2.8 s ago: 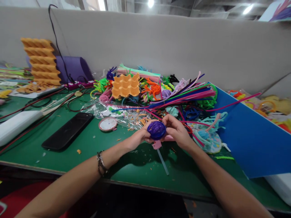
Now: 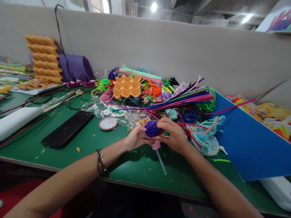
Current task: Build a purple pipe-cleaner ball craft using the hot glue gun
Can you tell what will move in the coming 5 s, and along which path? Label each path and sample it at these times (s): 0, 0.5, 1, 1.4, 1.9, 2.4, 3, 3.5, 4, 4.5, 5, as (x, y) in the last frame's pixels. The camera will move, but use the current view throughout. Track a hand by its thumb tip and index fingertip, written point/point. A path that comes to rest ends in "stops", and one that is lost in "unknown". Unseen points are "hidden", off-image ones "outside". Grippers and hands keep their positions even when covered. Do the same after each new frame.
purple pipe-cleaner ball: (153, 129) (153, 129) (152, 128) (152, 128) (151, 127) (151, 127) (154, 127) (156, 130) (158, 131) (155, 132) (155, 130)
left hand: (147, 129)/(152, 135) (150, 131)/(154, 131) (148, 133)/(154, 127) (150, 131)/(153, 127) (150, 134)/(153, 120) (151, 134)/(153, 120) (154, 137)/(159, 121) (155, 139)/(161, 124) (159, 139)/(161, 124) (157, 140)/(159, 126) (155, 137)/(158, 124)
right hand: (154, 135)/(154, 130) (153, 136)/(153, 131) (153, 136)/(154, 133) (153, 135)/(155, 130) (156, 132)/(158, 133) (163, 125)/(163, 134) (164, 119)/(165, 126) (171, 113)/(173, 123) (166, 119)/(165, 127) (159, 127)/(161, 131) (166, 120)/(166, 123)

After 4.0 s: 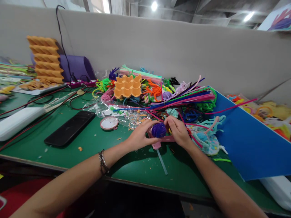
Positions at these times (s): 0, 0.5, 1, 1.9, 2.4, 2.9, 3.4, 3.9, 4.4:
purple pipe-cleaner ball: (159, 131) (156, 131) (155, 130) (154, 128) stops
left hand: (159, 139)/(161, 124) (157, 140)/(159, 125) (155, 137)/(158, 123) (157, 135)/(157, 122) (159, 135)/(158, 122) (158, 132)/(156, 121) (157, 133)/(156, 122) (157, 135)/(158, 122) (153, 134)/(158, 121)
right hand: (166, 119)/(165, 127) (160, 126)/(162, 131) (166, 120)/(166, 122) (160, 124)/(161, 126) (166, 118)/(166, 120) (158, 128)/(156, 124) (165, 120)/(164, 123) (172, 114)/(167, 119) (160, 125)/(159, 124)

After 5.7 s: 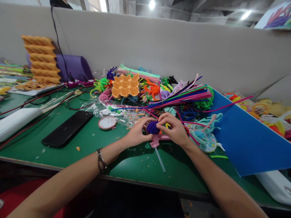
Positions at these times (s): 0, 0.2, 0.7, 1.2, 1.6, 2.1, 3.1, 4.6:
purple pipe-cleaner ball: (153, 128) (154, 127) (153, 126) (152, 126) (153, 126) (152, 125) (152, 124) (150, 123)
left hand: (152, 135)/(156, 122) (152, 134)/(157, 122) (153, 133)/(154, 121) (151, 134)/(154, 121) (152, 134)/(154, 120) (152, 133)/(153, 120) (152, 131)/(154, 119) (150, 121)/(151, 118)
right hand: (157, 126)/(158, 127) (160, 122)/(162, 126) (166, 115)/(164, 119) (156, 124)/(157, 127) (166, 116)/(165, 119) (173, 109)/(173, 113) (160, 122)/(159, 124) (172, 111)/(170, 115)

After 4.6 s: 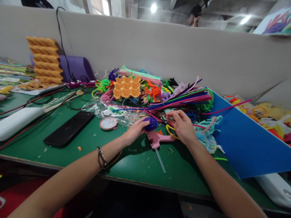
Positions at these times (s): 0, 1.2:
left hand: (151, 122)/(152, 119) (154, 129)/(153, 120)
right hand: (173, 113)/(171, 116) (150, 133)/(151, 119)

